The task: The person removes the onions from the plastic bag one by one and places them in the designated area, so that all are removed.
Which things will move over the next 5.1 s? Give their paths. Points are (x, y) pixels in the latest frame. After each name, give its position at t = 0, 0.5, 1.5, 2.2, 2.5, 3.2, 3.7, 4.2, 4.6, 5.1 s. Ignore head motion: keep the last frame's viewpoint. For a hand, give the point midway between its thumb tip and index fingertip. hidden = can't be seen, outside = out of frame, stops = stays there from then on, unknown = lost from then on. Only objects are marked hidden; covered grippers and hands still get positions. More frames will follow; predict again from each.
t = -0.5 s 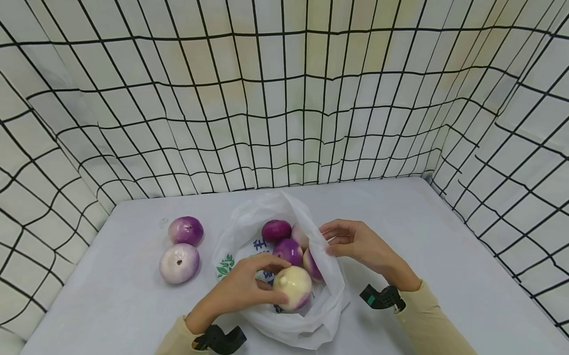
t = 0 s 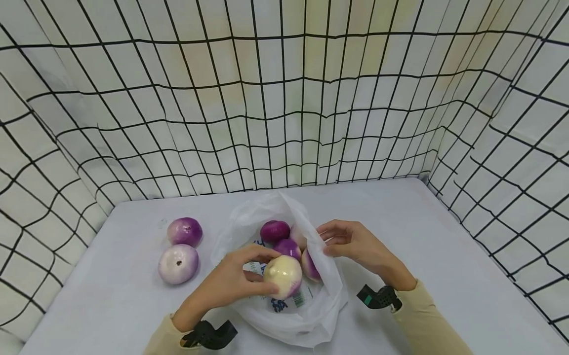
pale yellow peeled onion: (283, 277) (256, 270) (200, 243) (167, 231) (154, 228) (144, 238) (148, 246) stops
left hand: (269, 272) (243, 266) (186, 240) (152, 227) (138, 226) (130, 234) (134, 241) (135, 243) (131, 241) (128, 239)

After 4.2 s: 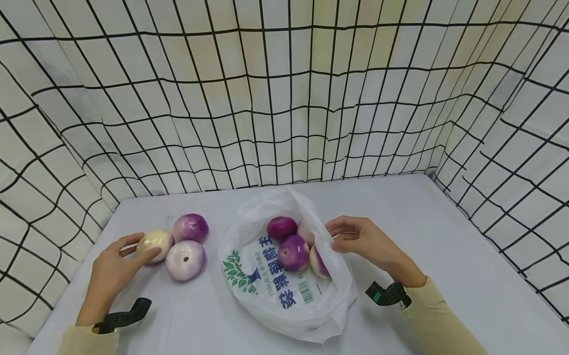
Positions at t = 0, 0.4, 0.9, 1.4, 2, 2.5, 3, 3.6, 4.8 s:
left hand: (141, 240) (137, 238) (134, 236) (151, 220) (201, 214) (242, 220) (268, 224) (277, 234) (285, 250)

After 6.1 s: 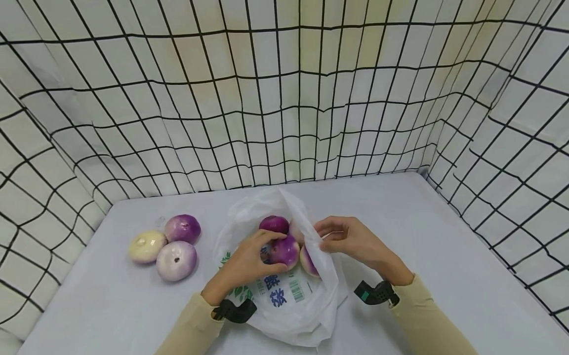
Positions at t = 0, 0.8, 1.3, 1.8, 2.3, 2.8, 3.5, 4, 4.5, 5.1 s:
round purple onion: (284, 252) (281, 253) (271, 253) (246, 249) (210, 242) (175, 245) (131, 265) (130, 278) stops
left hand: (277, 250) (273, 250) (263, 251) (238, 248) (202, 243) (167, 244) (128, 265) (127, 278) (131, 276) (121, 276)

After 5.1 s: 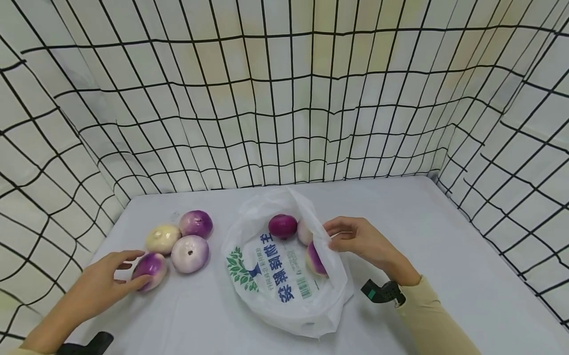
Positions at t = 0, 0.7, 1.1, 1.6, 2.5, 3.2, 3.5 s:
left hand: (139, 266) (140, 259) (153, 244) (183, 225) (248, 220) (283, 220) (298, 235)

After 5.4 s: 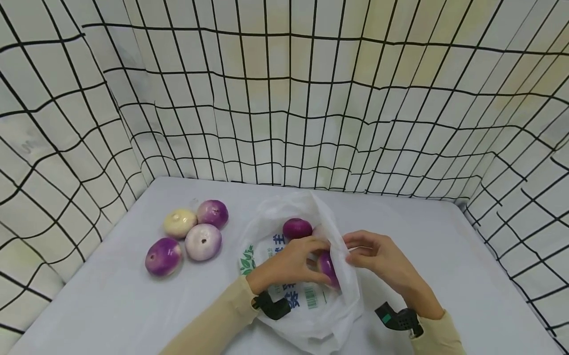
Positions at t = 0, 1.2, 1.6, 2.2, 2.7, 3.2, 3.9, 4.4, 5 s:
flattened purple onion: (327, 269) (294, 255) (271, 245) (225, 227) (189, 221) (158, 219) (134, 230) (130, 234) (138, 237)
left hand: (321, 265) (280, 251) (258, 241) (212, 224) (177, 218) (146, 217) (121, 228) (120, 230) (125, 232)

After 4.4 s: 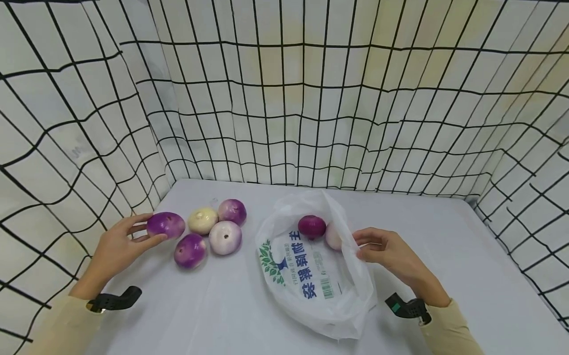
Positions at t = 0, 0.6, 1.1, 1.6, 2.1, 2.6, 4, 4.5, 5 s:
flattened purple onion: (165, 227) (170, 230) (172, 230) (172, 232) (169, 239) stops
left hand: (152, 226) (155, 228) (157, 228) (151, 226) (149, 216) (158, 211) (237, 212) (263, 216) (286, 219)

